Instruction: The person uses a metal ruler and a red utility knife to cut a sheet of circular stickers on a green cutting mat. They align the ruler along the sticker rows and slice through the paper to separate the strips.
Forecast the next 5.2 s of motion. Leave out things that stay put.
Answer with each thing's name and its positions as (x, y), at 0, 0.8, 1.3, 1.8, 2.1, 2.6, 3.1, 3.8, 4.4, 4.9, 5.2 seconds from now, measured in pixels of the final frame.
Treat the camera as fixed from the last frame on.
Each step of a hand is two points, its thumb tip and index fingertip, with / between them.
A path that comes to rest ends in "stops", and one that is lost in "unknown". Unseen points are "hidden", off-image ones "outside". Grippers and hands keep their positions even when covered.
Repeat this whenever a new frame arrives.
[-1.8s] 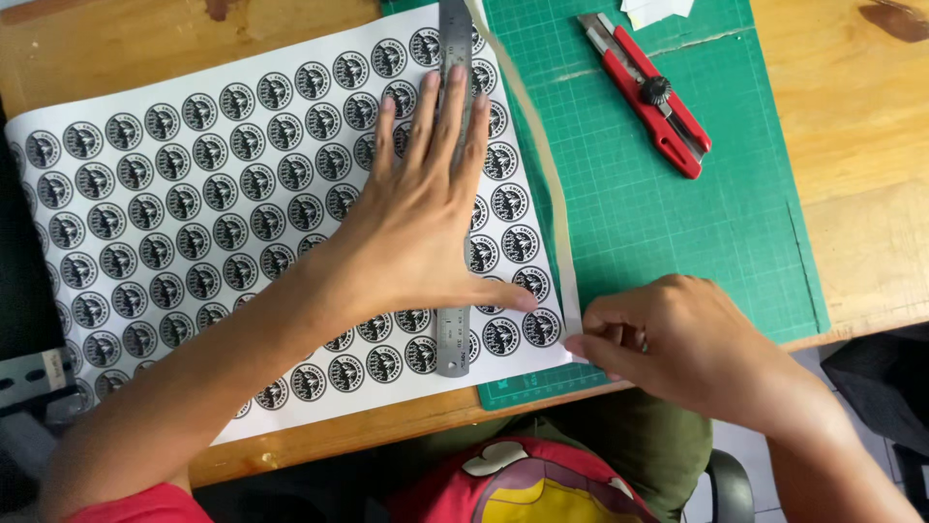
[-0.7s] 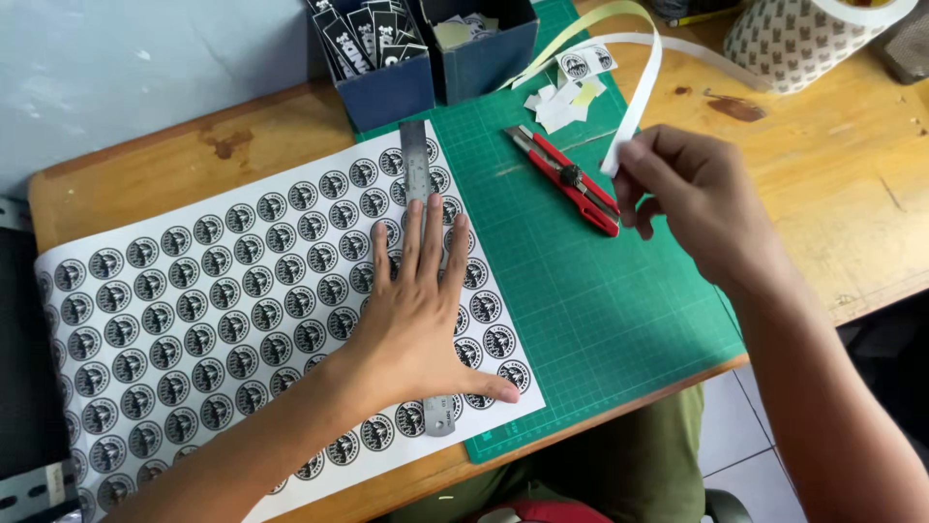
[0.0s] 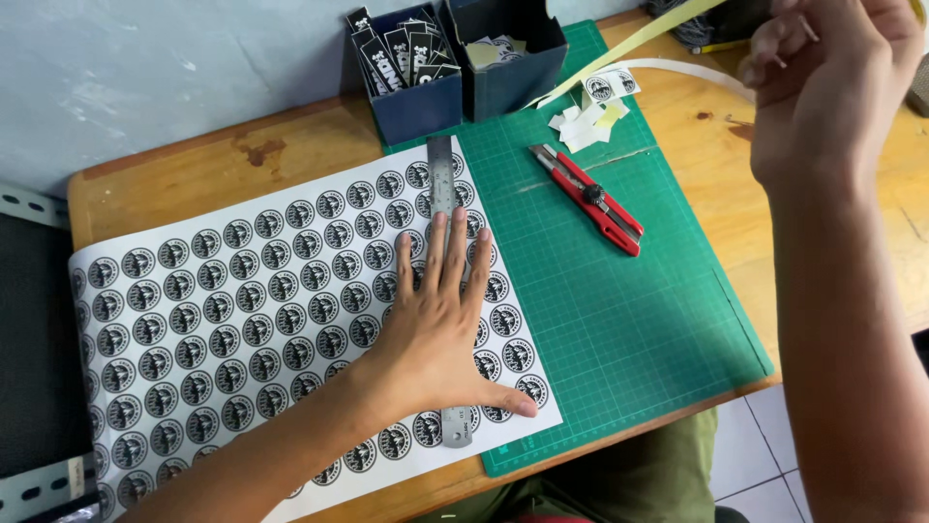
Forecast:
red utility knife: (591, 199) (586, 195) (562, 294) (530, 353) (569, 357) (534, 364) (533, 372) (534, 372) (534, 373) (549, 370) (558, 369)
metal ruler: (447, 285) (445, 286) (461, 283) (462, 287) (472, 312) (471, 286) (476, 283) (474, 280) (476, 282) (495, 279) (502, 280)
sheet of circular stickers: (300, 331) (300, 331) (300, 331) (310, 327) (333, 361) (336, 351) (350, 343) stops
long thin paper strip: (665, 22) (655, 74) stops
left hand: (536, 416)/(484, 230) (504, 374)/(477, 221) (491, 356)/(455, 214) (499, 364)/(451, 215) (515, 383)/(455, 234) (491, 317)/(445, 197) (506, 320)/(450, 200) (505, 319)/(448, 197) (502, 316)/(449, 198) (521, 311)/(464, 190) (525, 315)/(473, 195)
right hand: outside/(795, 19) (585, 218)/(612, 178) (556, 314)/(536, 257) (548, 356)/(501, 301) (575, 342)/(535, 301) (552, 358)/(494, 297) (519, 390)/(492, 298) (523, 387)/(495, 299) (534, 379)/(497, 300) (568, 371)/(514, 298) (573, 372)/(521, 301)

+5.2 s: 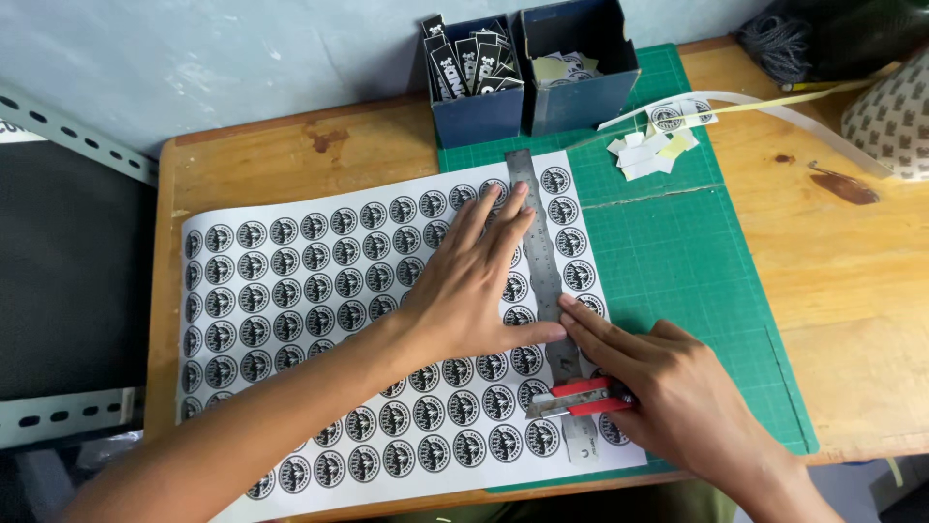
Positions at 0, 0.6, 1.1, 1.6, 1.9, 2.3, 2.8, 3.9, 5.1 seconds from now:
right hand: (604, 398)/(562, 321) (594, 404)/(564, 318) (578, 406)/(563, 320) (610, 410)/(565, 319) (588, 403)/(564, 319) (591, 412)/(568, 326) (606, 380)/(573, 312) (599, 384)/(585, 314) (593, 384)/(583, 316)

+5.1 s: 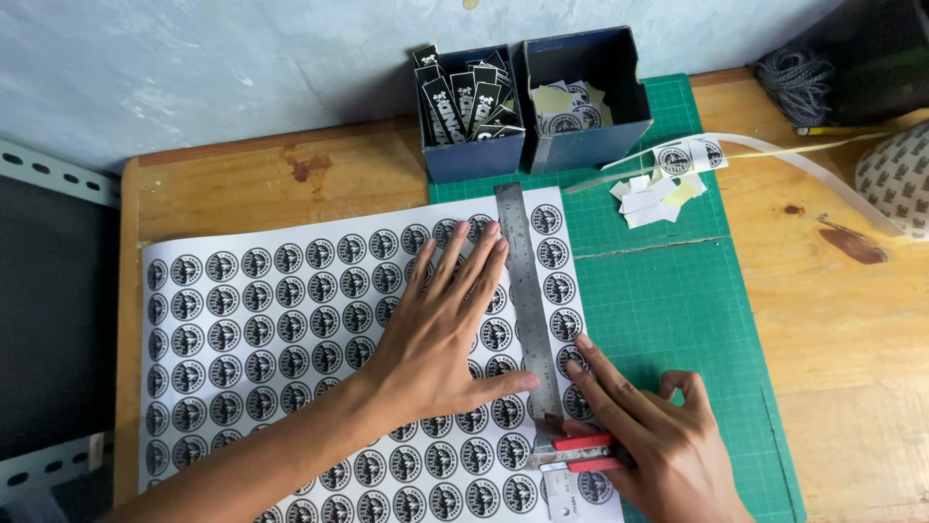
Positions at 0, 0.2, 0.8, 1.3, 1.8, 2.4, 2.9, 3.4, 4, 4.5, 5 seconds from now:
red utility knife: (594, 453) (593, 453) (594, 451) (592, 451) (593, 452) (592, 451) (593, 450) (611, 455) (614, 458) stops
left hand: (537, 386)/(501, 243) (538, 384)/(501, 242) (543, 385)/(513, 242) (538, 385)/(513, 241) (539, 385)/(513, 243) (539, 386)/(512, 242) (539, 384)/(514, 241) (542, 384)/(515, 240) stops
right hand: (579, 440)/(572, 364) (579, 446)/(573, 364) (575, 449)/(573, 364) (580, 446)/(574, 364) (578, 444)/(573, 364) (580, 444)/(572, 363) (579, 455)/(573, 364) (599, 436)/(584, 369) (606, 435)/(585, 372) (616, 430)/(585, 372) (602, 436)/(585, 375)

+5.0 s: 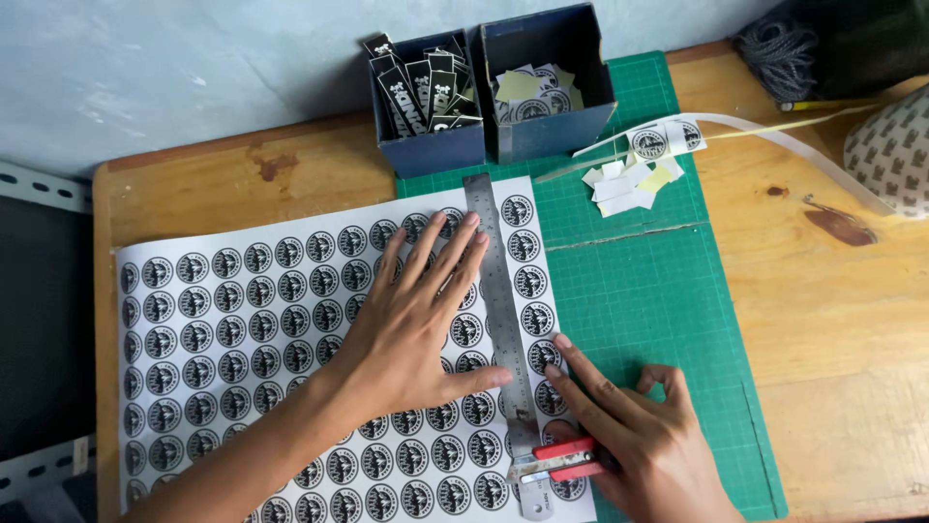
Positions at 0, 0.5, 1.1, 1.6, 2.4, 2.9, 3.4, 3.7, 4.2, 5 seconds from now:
red utility knife: (576, 459) (571, 458) (574, 456) (573, 455) outside outside stops
right hand: (569, 432)/(551, 369) (553, 444)/(548, 367) (554, 430)/(548, 364) (577, 426)/(552, 368) (573, 513)/(551, 472) outside/(541, 453) outside/(536, 460) outside/(537, 462) outside/(535, 462) outside/(543, 463)

